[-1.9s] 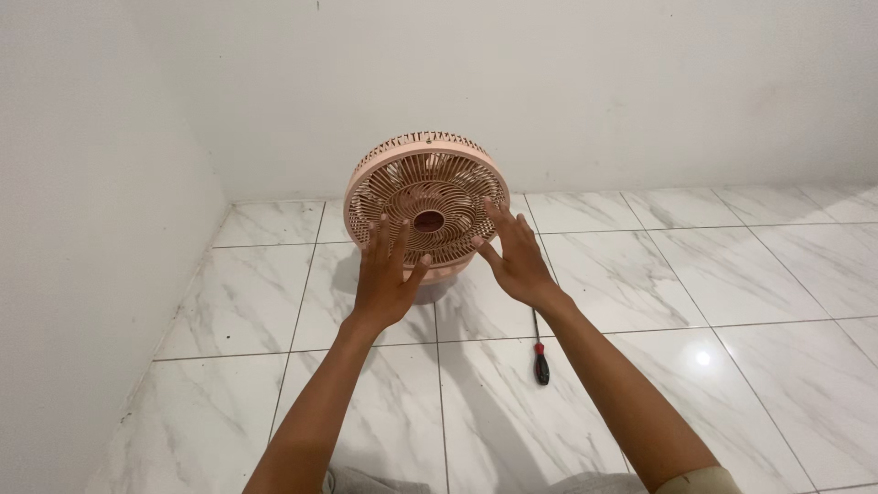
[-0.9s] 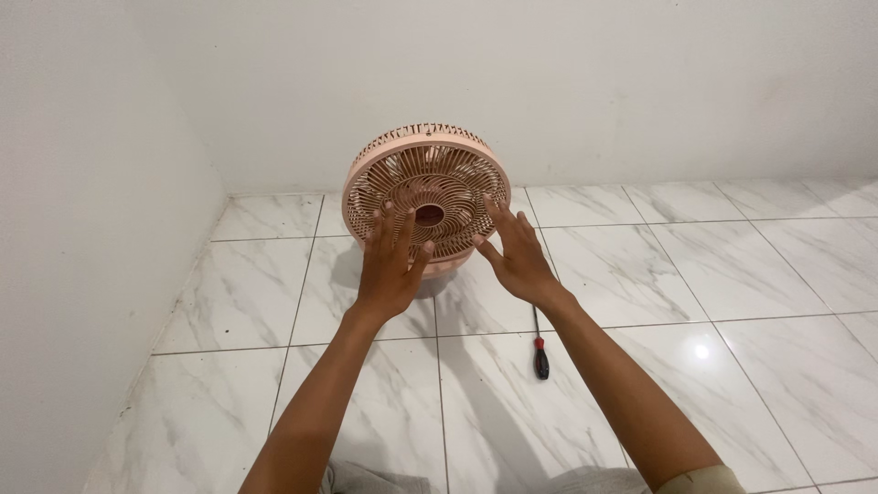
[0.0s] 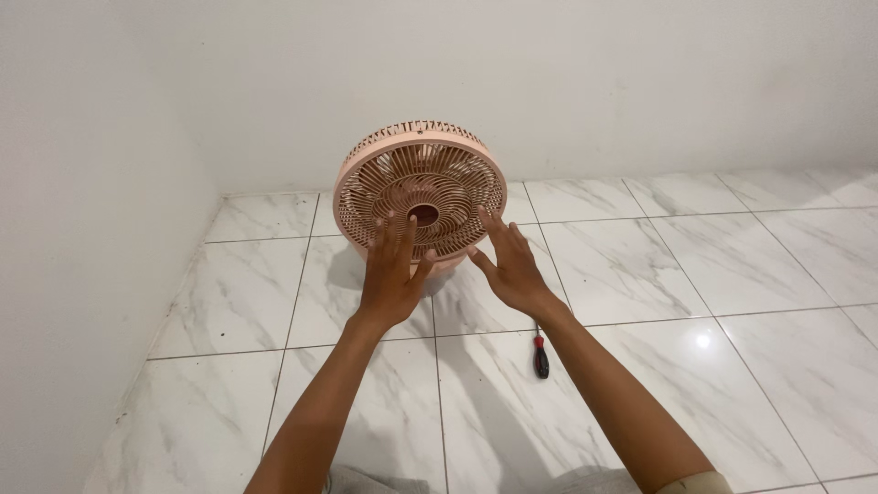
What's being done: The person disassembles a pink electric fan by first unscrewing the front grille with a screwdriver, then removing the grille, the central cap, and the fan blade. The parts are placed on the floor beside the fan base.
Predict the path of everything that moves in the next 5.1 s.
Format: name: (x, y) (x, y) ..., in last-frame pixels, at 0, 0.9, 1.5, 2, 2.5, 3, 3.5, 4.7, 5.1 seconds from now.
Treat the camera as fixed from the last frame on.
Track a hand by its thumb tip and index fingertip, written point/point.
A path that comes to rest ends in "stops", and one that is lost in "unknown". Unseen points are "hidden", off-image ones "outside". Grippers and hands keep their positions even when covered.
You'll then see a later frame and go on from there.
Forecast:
red and black screwdriver: (539, 343) (539, 343) (539, 343) (543, 342) (554, 326) (573, 295) (562, 274) (500, 163) (479, 97)
left hand: (432, 256)/(411, 217) (517, 332)/(504, 305) (536, 345)/(523, 338) (542, 341)/(535, 345) (548, 323)/(545, 326) (554, 291)/(556, 277) (530, 264)/(535, 240) (448, 174)/(454, 160) (433, 136)/(442, 123)
right hand: (469, 249)/(482, 206) (547, 332)/(560, 313) (546, 366)/(554, 359) (542, 366)/(547, 360) (554, 349)/(557, 343) (581, 322)/(580, 314) (589, 300)/(583, 288) (543, 162)/(551, 149) (515, 61)/(548, 37)

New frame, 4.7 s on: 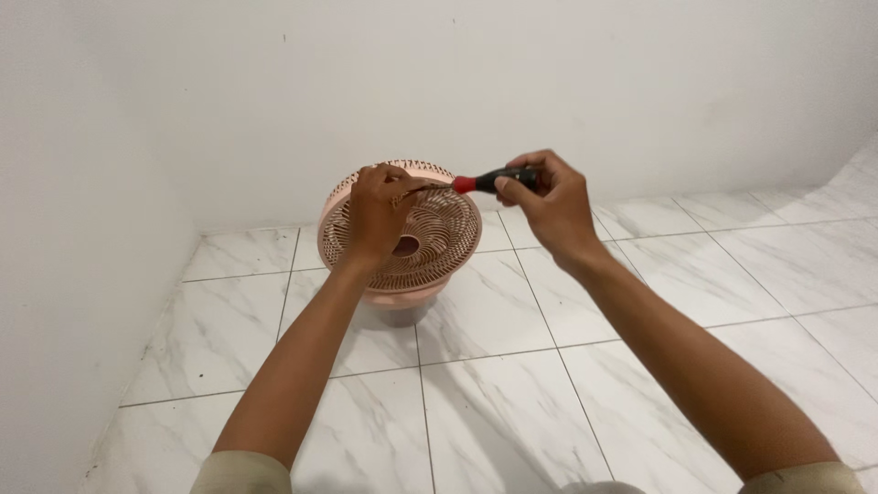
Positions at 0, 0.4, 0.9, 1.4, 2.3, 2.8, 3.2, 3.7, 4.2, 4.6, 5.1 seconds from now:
red and black screwdriver: (465, 184) (443, 126) (426, 102) (423, 104) (411, 98) (406, 92) stops
left hand: (418, 195)/(424, 182) (404, 162)/(412, 150) (411, 151)/(413, 144) (411, 152)/(413, 145) (405, 151)/(409, 143) (404, 150)/(406, 143) (402, 155)/(407, 148) (399, 155)/(406, 148) (399, 156)/(403, 151) (403, 157)/(403, 158) (401, 156)/(405, 150)
right hand: (502, 181)/(509, 169) (472, 93)/(500, 73) (434, 55)/(454, 25) (432, 56)/(445, 26) (399, 39)/(431, 30) (420, 27)/(409, 8) (418, 18)/(415, 11) (411, 17)/(410, 11) (405, 14)/(410, 12) (410, 12)/(406, 4) (416, 13)/(415, 1)

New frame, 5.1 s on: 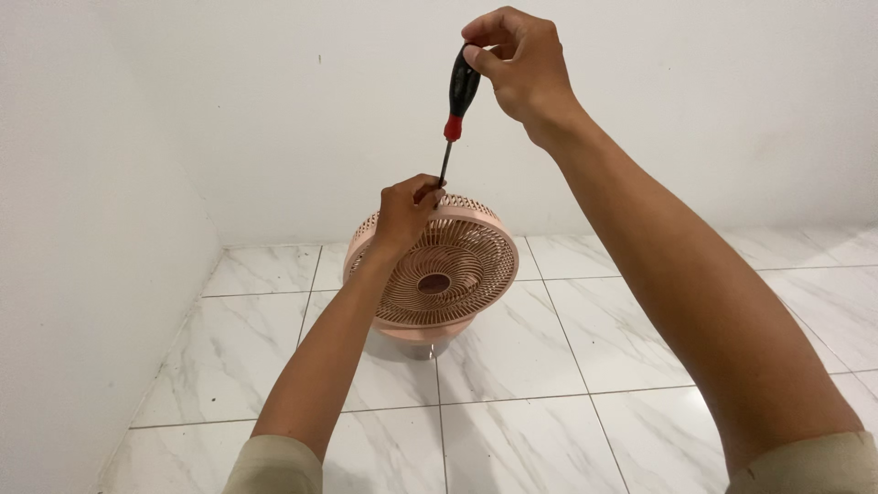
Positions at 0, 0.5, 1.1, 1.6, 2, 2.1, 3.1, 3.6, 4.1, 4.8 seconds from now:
right hand: (471, 53)/(470, 41) (464, 56)/(469, 48) (474, 52)/(468, 46) (461, 57)/(464, 56) (472, 50)/(468, 39) (465, 52)/(463, 49) (475, 58)/(463, 46) (458, 64)/(453, 40) (466, 56)/(455, 35) (471, 49)/(460, 39)

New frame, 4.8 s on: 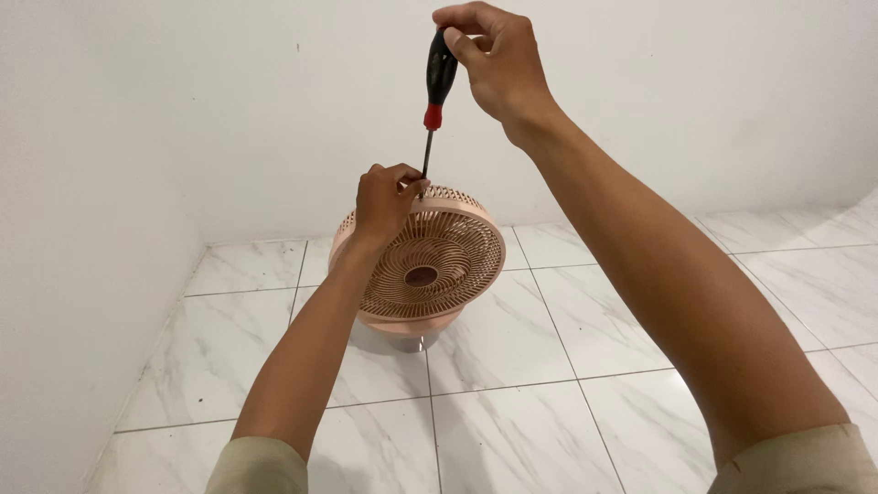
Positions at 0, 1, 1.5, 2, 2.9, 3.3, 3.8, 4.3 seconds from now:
red and black screwdriver: (434, 117) (436, 117) (440, 110) (437, 112) (434, 109) (435, 111) (440, 110) (452, 117)
right hand: (448, 33)/(437, 23) (442, 38)/(443, 39) (464, 38)/(454, 21) (439, 49)/(452, 17) (430, 76)/(444, 8) (434, 65)/(443, 14) (441, 67)/(453, 12) (465, 74)/(483, 27)

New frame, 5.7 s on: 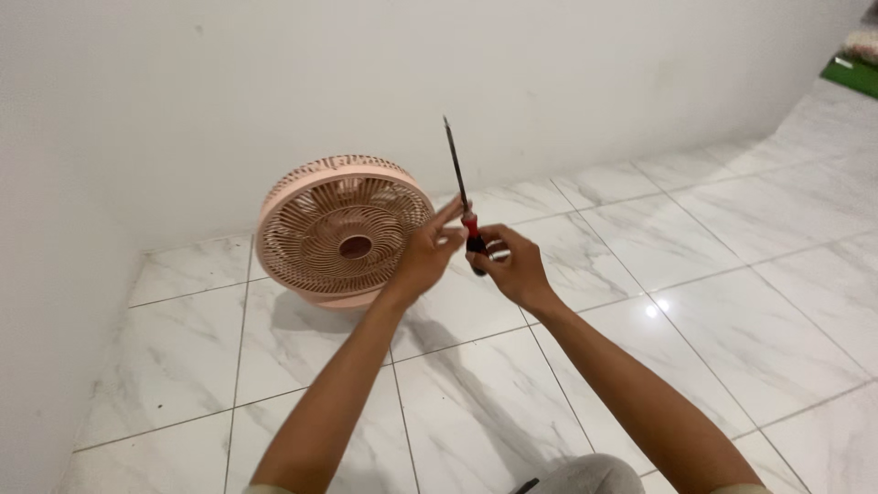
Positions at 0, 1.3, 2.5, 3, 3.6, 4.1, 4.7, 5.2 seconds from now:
red and black screwdriver: (468, 215) (495, 355) stops
left hand: (465, 233)/(463, 195) (494, 359)/(491, 359) (478, 357)/(467, 349) (439, 325)/(427, 313) (400, 299)/(373, 268) (342, 260)/(313, 224) (337, 219)/(310, 191) (335, 215)/(312, 186)
right hand: (471, 256)/(476, 236) (498, 370)/(502, 362) (503, 361)/(510, 348) (495, 346)/(502, 331) (476, 327)/(480, 302) (458, 291)/(463, 261) (413, 233)/(411, 193) (372, 205)/(377, 176)

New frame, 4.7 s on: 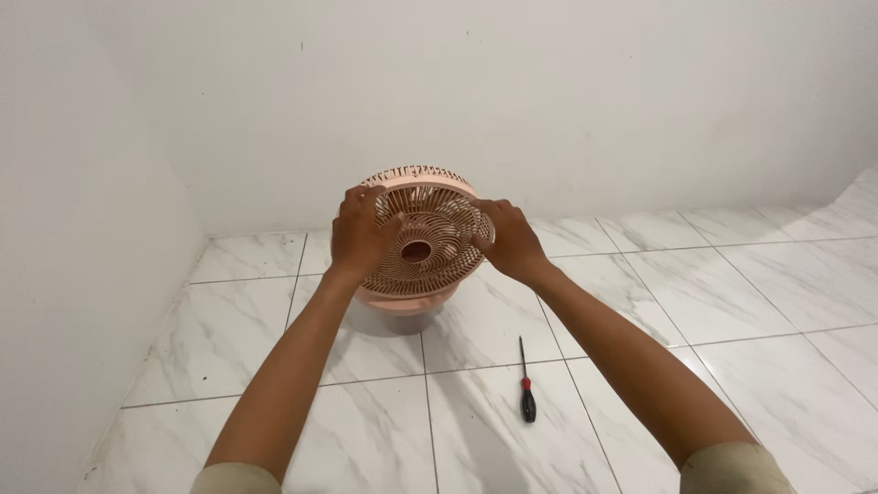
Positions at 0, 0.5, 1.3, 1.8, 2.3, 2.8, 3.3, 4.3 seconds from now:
left hand: (402, 217)/(380, 190) (398, 216)/(382, 187) (401, 213)/(382, 190) (398, 216)/(379, 186) (386, 219)/(376, 196) (390, 218)/(378, 194) (365, 218)/(351, 201) (367, 217)/(352, 211)
right hand: (470, 239)/(473, 202) (434, 210)/(442, 185) (430, 207)/(440, 183) (433, 200)/(440, 183) (440, 204)/(449, 189) (441, 198)/(451, 188) (450, 206)/(463, 190) (447, 209)/(467, 193)

